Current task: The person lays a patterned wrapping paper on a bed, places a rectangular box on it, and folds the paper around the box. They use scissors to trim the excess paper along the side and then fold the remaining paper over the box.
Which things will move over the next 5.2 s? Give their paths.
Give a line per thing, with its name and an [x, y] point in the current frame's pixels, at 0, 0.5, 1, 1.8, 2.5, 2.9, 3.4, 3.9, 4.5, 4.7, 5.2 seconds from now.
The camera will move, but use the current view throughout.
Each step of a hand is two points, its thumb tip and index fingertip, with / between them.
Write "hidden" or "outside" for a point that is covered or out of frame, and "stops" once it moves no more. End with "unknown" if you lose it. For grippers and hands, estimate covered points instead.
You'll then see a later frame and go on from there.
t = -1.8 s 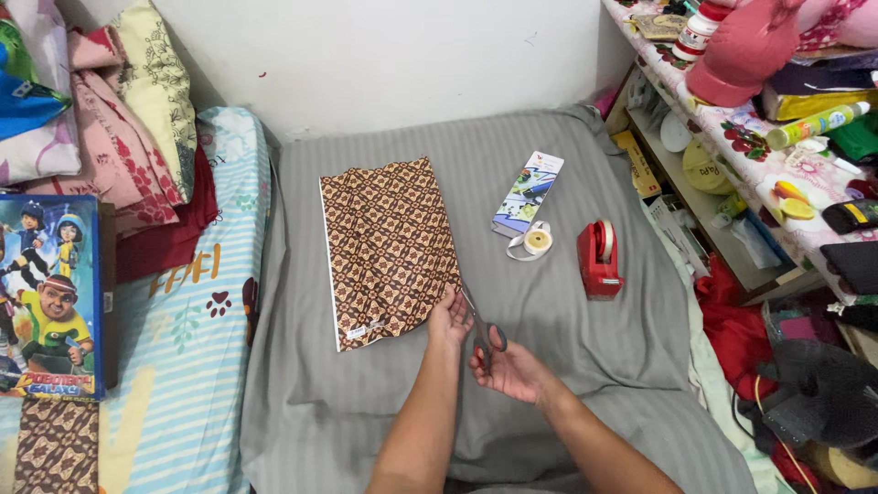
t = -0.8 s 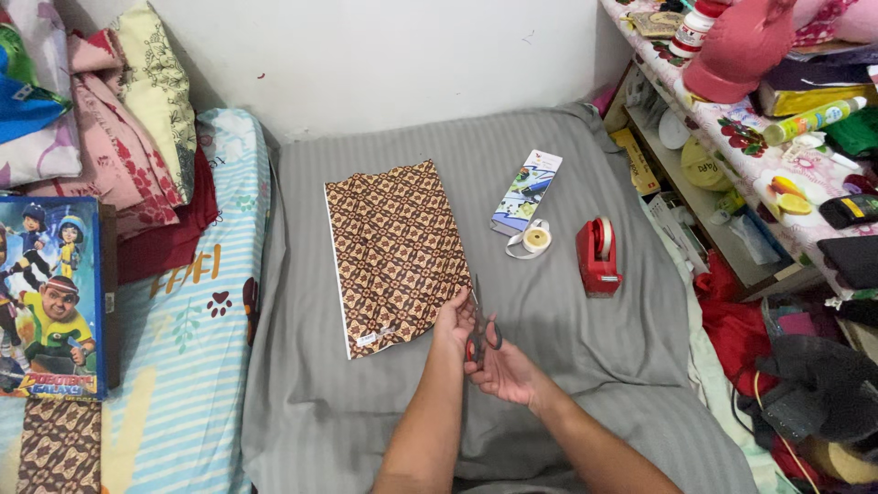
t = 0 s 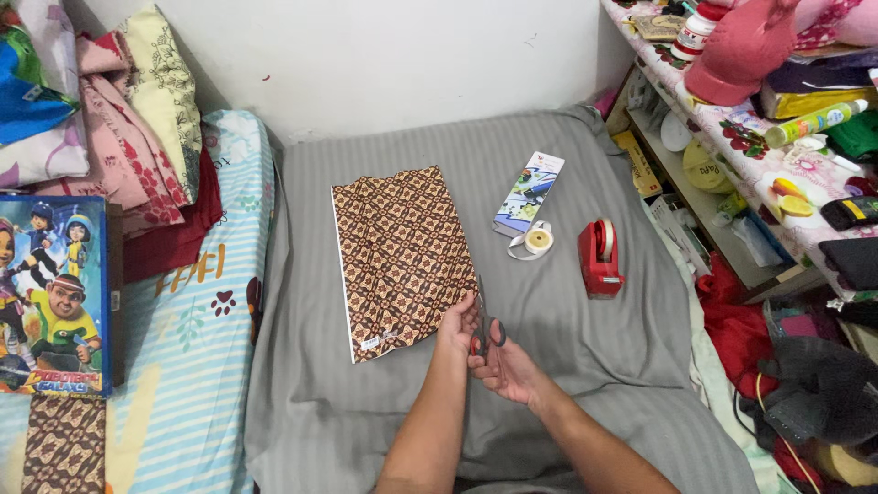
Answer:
brown batik-patterned wrapping paper: [403, 261] [402, 263] [403, 265] [407, 267] [416, 268] [426, 251] [430, 249] [433, 260] [431, 242] [424, 253] [428, 274]
gray-handled scissors: [486, 327] [488, 325] [486, 324] [487, 321] [486, 318] [482, 320] [480, 315] [484, 311] [478, 300] [475, 302] [482, 312]
left hand: [471, 292]/[472, 298] [471, 294]/[473, 299] [470, 298]/[474, 302] [472, 306]/[476, 313] [476, 310]/[478, 320] [471, 307]/[475, 313] [453, 333]/[431, 324] [470, 313]/[471, 302] [475, 295]/[467, 291] [473, 301]/[464, 294] [483, 328]/[471, 314]
right hand: [499, 318]/[479, 347] [502, 315]/[481, 342] [500, 314]/[481, 342] [499, 312]/[483, 338] [497, 308]/[480, 337] [484, 317]/[478, 339] [476, 316]/[478, 335] [485, 305]/[479, 331] [471, 301]/[477, 316] [468, 304]/[475, 318] [480, 304]/[478, 333]

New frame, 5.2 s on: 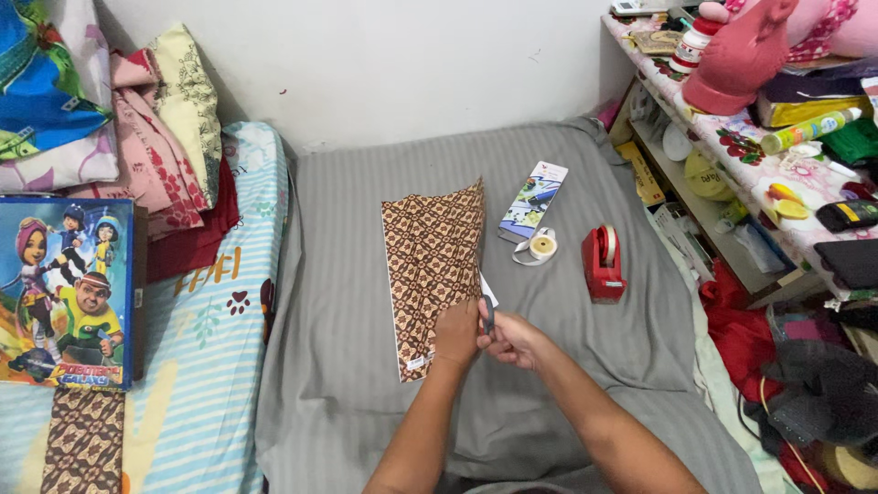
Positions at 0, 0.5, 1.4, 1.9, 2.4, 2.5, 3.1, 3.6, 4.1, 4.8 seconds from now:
gray-handled scissors: [486, 309] [506, 324] [517, 327] [510, 327] [503, 329] [502, 329] [501, 332] [499, 327] stops
left hand: [487, 326]/[475, 312] [490, 336]/[489, 324] [500, 339]/[502, 311] [490, 345]/[495, 316] [488, 348]/[490, 323] [487, 347]/[490, 325] [485, 355]/[485, 335] [482, 352]/[482, 341] stops
right hand: [483, 300]/[482, 329] [511, 314]/[498, 344] [524, 317]/[505, 344] [518, 318]/[499, 347] [509, 322]/[493, 340] [509, 323]/[495, 341] [507, 324]/[490, 345] [505, 320]/[491, 342] [504, 315]/[489, 342] [500, 321]/[491, 348]

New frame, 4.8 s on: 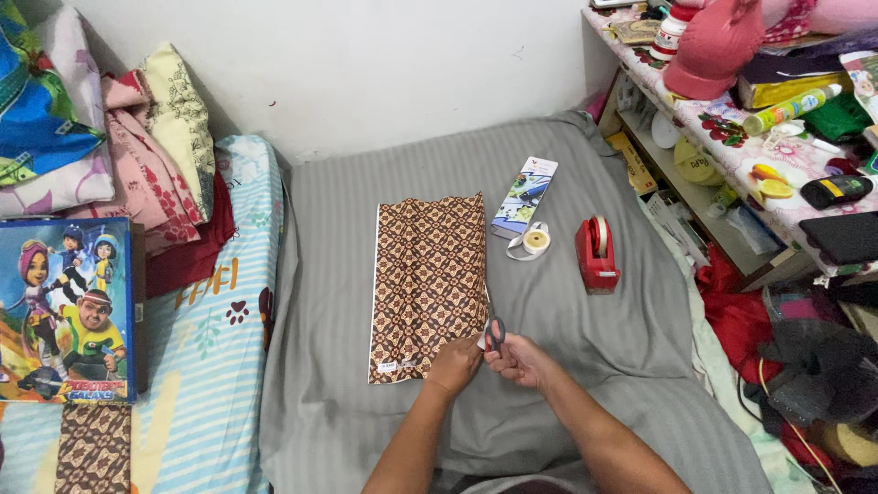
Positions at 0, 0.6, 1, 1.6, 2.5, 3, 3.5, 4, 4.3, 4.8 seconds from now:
gray-handled scissors: [492, 325] [498, 318] [496, 318] [498, 314] [497, 309] [498, 305] [498, 295] [496, 292] stops
right hand: [496, 320]/[490, 347] [505, 309]/[491, 338] [500, 311]/[491, 332] [500, 305]/[483, 321] [500, 300]/[479, 319] [501, 295]/[490, 318] [501, 287]/[491, 309] [499, 284]/[487, 305] [496, 284]/[481, 301] [495, 282]/[478, 297]

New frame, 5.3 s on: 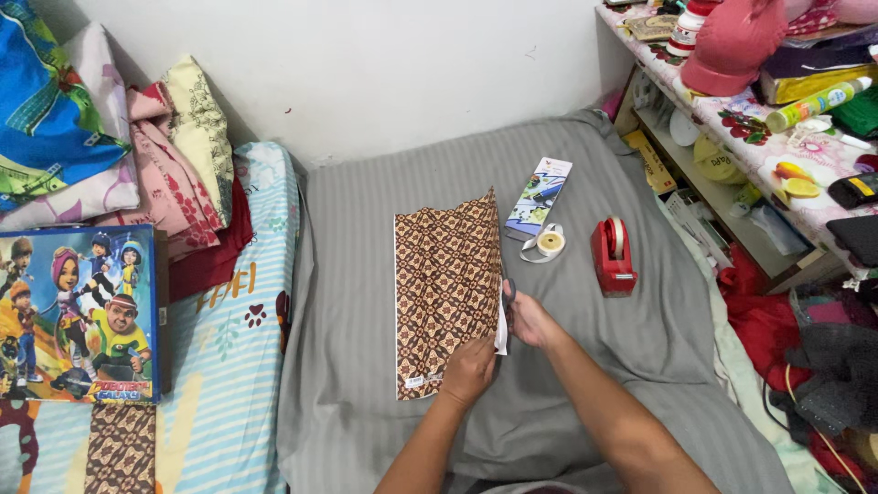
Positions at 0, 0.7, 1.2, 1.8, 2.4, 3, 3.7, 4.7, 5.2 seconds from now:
brown batik-patterned wrapping paper: [449, 295] [448, 294] [448, 292] [448, 294] [449, 296] [450, 296] [453, 290] [455, 271] [458, 278]
gray-handled scissors: [506, 288] [507, 280] [506, 275] [504, 275] [505, 272] [504, 267] [503, 253] [501, 248] [500, 256]
left hand: [492, 355]/[496, 335] [494, 355]/[497, 336] [495, 356]/[498, 337] [492, 359]/[495, 339] [495, 361]/[498, 338] [497, 362]/[501, 339] [500, 354]/[504, 333] [502, 290]/[481, 272] [499, 287]/[495, 283]
right hand: [506, 282]/[487, 297] [507, 274]/[487, 290] [506, 268]/[489, 285] [502, 267]/[486, 284] [501, 264]/[486, 280] [501, 259]/[488, 276] [501, 245]/[485, 259] [500, 239]/[492, 257] [496, 248]/[490, 260]

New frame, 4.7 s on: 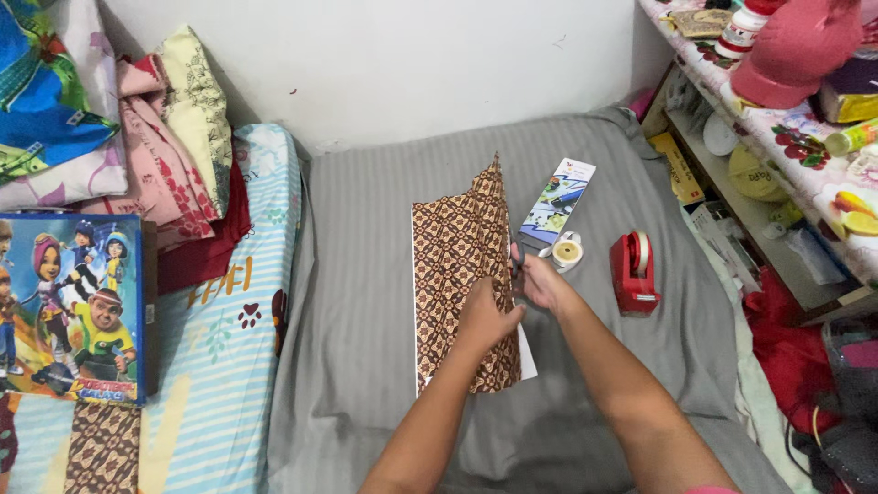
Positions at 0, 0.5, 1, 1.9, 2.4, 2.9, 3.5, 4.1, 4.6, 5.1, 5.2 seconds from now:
brown batik-patterned wrapping paper: [466, 281] [469, 286] [468, 290] [470, 307] [471, 308] [469, 305] [471, 305] [474, 309] stops
gray-handled scissors: [516, 255] [514, 263] [510, 265] [518, 256] [524, 249] [523, 248] [525, 245] [530, 243] [530, 243] [532, 238] [533, 236]
left hand: [516, 305]/[494, 284] [511, 299]/[507, 294] [508, 307]/[504, 305] [516, 328]/[513, 326] [514, 332]/[511, 330] [512, 326]/[510, 327] [513, 329]/[506, 326] [516, 333]/[511, 330] stops
right hand: [515, 246]/[505, 264] [510, 254]/[503, 266] [506, 258]/[503, 273] [513, 249]/[511, 267] [521, 244]/[515, 257] [519, 245]/[520, 258] [523, 240]/[517, 250] [528, 237]/[514, 244] [527, 236]/[515, 249] [537, 232]/[513, 252] [536, 233]/[514, 251]

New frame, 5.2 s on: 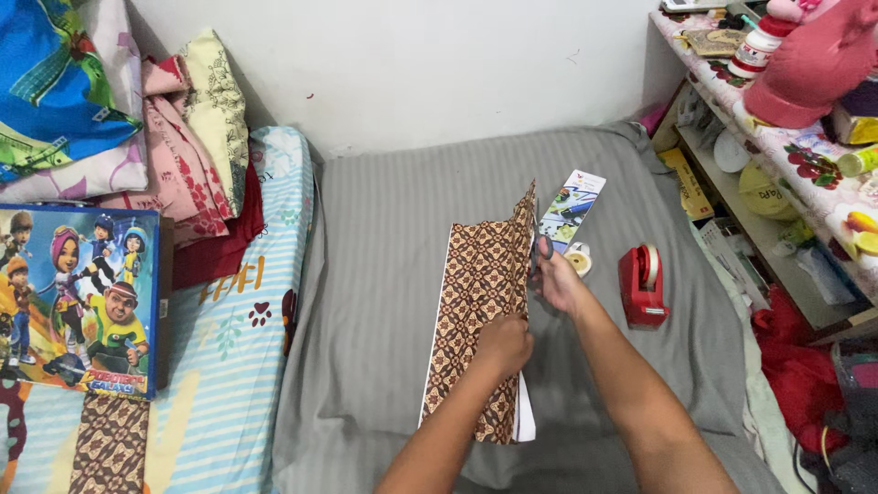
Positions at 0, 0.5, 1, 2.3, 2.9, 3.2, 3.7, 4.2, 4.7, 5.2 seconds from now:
brown batik-patterned wrapping paper: [484, 316] [489, 319] [491, 320] [495, 324] [477, 305] [469, 290] [488, 298] stops
gray-handled scissors: [540, 244] [541, 243] [536, 245] [547, 226] [545, 257] [545, 278] hidden hidden hidden hidden
left hand: [527, 335]/[521, 336] [533, 341]/[529, 342] [536, 339]/[532, 341] [547, 353]/[538, 354] [514, 325]/[508, 322] [511, 310]/[506, 309] [486, 308]/[469, 304] [433, 320]/[418, 319] [433, 323]/[427, 326] [420, 320]/[419, 324]
right hand: [545, 241]/[521, 259] [540, 240]/[532, 254] [532, 239]/[531, 253] [543, 218]/[538, 226] [543, 252]/[546, 258] [546, 298]/[560, 293] [566, 306]/[565, 301] [565, 312]/[567, 303] [539, 294]/[546, 288] [550, 288]/[555, 290]

